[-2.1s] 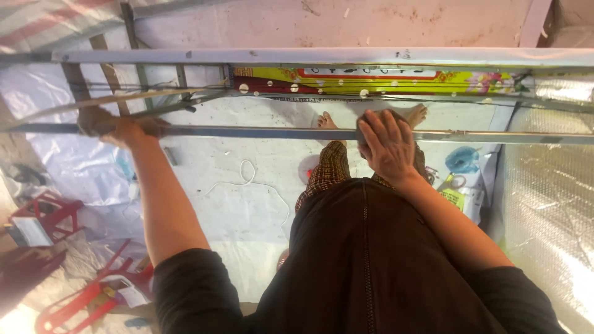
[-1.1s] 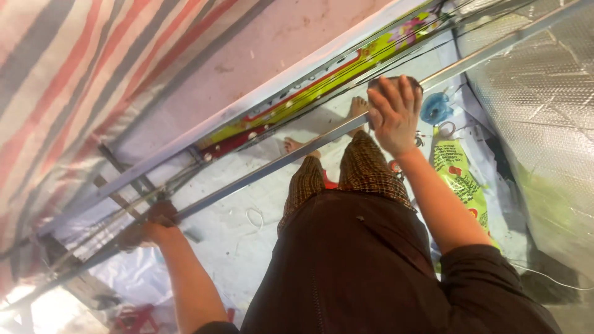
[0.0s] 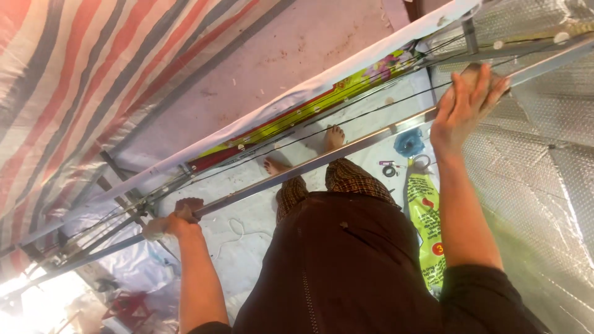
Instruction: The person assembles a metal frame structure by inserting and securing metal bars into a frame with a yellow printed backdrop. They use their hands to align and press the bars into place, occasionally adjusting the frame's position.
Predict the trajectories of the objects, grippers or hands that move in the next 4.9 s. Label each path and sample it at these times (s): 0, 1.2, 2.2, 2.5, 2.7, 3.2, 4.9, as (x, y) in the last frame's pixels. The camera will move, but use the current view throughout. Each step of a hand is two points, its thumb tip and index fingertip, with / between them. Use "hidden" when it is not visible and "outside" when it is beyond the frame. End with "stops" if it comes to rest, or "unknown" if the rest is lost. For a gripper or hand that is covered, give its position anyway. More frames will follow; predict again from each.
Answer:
crumpled brown sandpaper piece: (173, 219) (165, 221) (83, 252) (76, 260) (77, 258) (109, 245) (217, 198)
gray-backed brown sandpaper sheet: (481, 82) (435, 111) (235, 183) (210, 196) (211, 196) (206, 202) hidden
left hand: (176, 216)/(177, 211) (163, 215)/(152, 228) (90, 246)/(77, 256) (67, 256)/(61, 261) (79, 249)/(85, 250) (128, 242)/(123, 237) (249, 215)/(230, 202)
right hand: (476, 83)/(511, 66) (423, 112)/(438, 91) (226, 197)/(228, 175) (202, 208)/(204, 189) (205, 206)/(204, 191) (200, 214)/(203, 195) (551, 47)/(565, 26)

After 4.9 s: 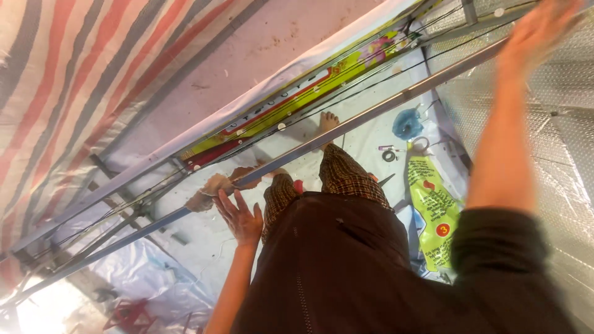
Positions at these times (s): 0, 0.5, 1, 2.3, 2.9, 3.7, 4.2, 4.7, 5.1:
crumpled brown sandpaper piece: (221, 187) (220, 185) (190, 204) (73, 259) (132, 237) (141, 236) (125, 242) (121, 246) (121, 246)
left hand: (254, 203)/(235, 190) (250, 201)/(233, 188) (222, 206)/(198, 201) (81, 257)/(74, 253) (136, 230)/(136, 229) (163, 230)/(143, 229) (148, 251)/(124, 247) (136, 252)/(109, 251) (115, 277)/(86, 282)

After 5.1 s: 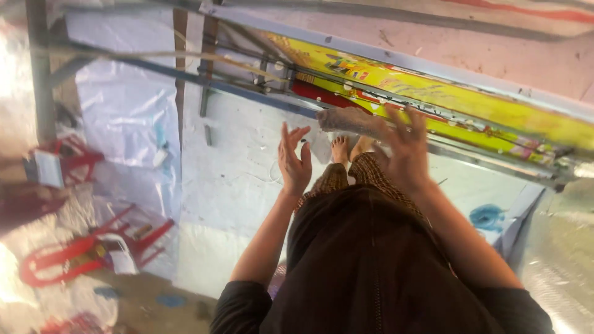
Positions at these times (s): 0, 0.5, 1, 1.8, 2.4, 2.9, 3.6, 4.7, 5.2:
crumpled brown sandpaper piece: (351, 121) (351, 121) (351, 121) (351, 121) (351, 121) (365, 121) (372, 138) (372, 138) (350, 125)
gray-backed brown sandpaper sheet: hidden (577, 188) hidden hidden hidden (587, 200) (593, 203) (593, 203) (581, 203)
left hand: (306, 145)/(284, 125) (307, 62)/(312, 40) (292, 53)/(302, 40) (289, 50)/(295, 30) (303, 90)/(317, 64) (355, 144)/(379, 127) (438, 96)/(454, 78) (452, 82)/(482, 81) (383, 137)/(387, 115)
right hand: (369, 142)/(374, 116) (382, 72)/(383, 52) (361, 74)/(366, 51) (328, 56)/(327, 37) (359, 123)/(367, 108) outside (500, 116)/(528, 72) (463, 98)/(477, 67) (579, 190)/outside

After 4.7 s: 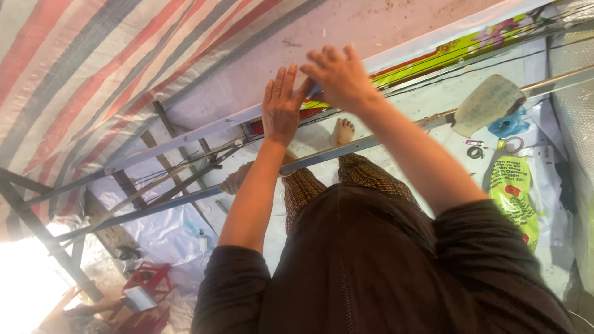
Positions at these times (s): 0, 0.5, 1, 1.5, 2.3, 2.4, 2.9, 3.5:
crumpled brown sandpaper piece: (243, 177) (248, 173) (248, 176) (253, 177) (374, 149) (395, 159) (333, 133) (319, 175)
gray-backed brown sandpaper sheet: (487, 105) (486, 107) (391, 88) (391, 88) (391, 88) (391, 88) (391, 88) (423, 90)
left hand: (295, 89)/(311, 76) (272, 169)/(258, 155) (269, 175)/(264, 162) (264, 186)/(266, 173) (368, 175)/(371, 169) (391, 168)/(389, 162) (339, 134)/(342, 130) (311, 171)/(307, 170)
right hand: (312, 95)/(303, 64) (481, 93)/(530, 79) (485, 99)/(510, 78) (347, 215)/(357, 203) (414, 153)/(413, 152) (423, 123)/(419, 120) (404, 89)/(400, 77) (421, 94)/(433, 79)

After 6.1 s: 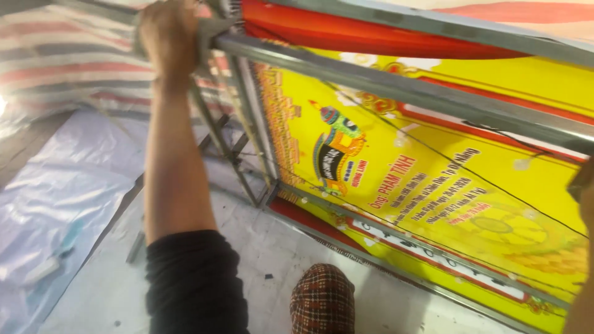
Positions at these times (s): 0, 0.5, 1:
crumpled brown sandpaper piece: (184, 39) (182, 43) (207, 47)
gray-backed brown sandpaper sheet: (583, 181) (387, 96) outside
left hand: (186, 8)/(188, 19) (167, 6)/(169, 20) (193, 19)/(196, 33)
right hand: outside/(584, 152) (349, 78)/(380, 90) outside

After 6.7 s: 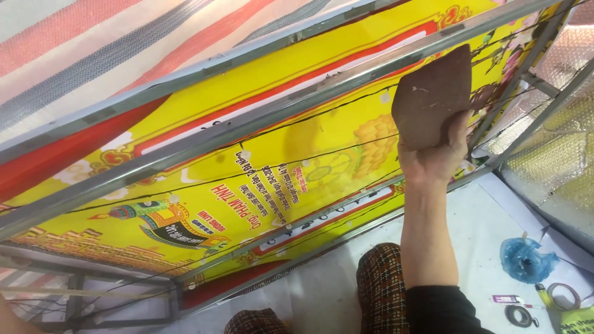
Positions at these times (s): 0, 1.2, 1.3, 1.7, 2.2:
gray-backed brown sandpaper sheet: (432, 97) (333, 95) (382, 58) (251, 87) (159, 153)
right hand: (474, 109)/(450, 100) (336, 116)/(343, 84) (366, 95)/(377, 64) (246, 156)/(239, 92) (128, 180)/(147, 149)

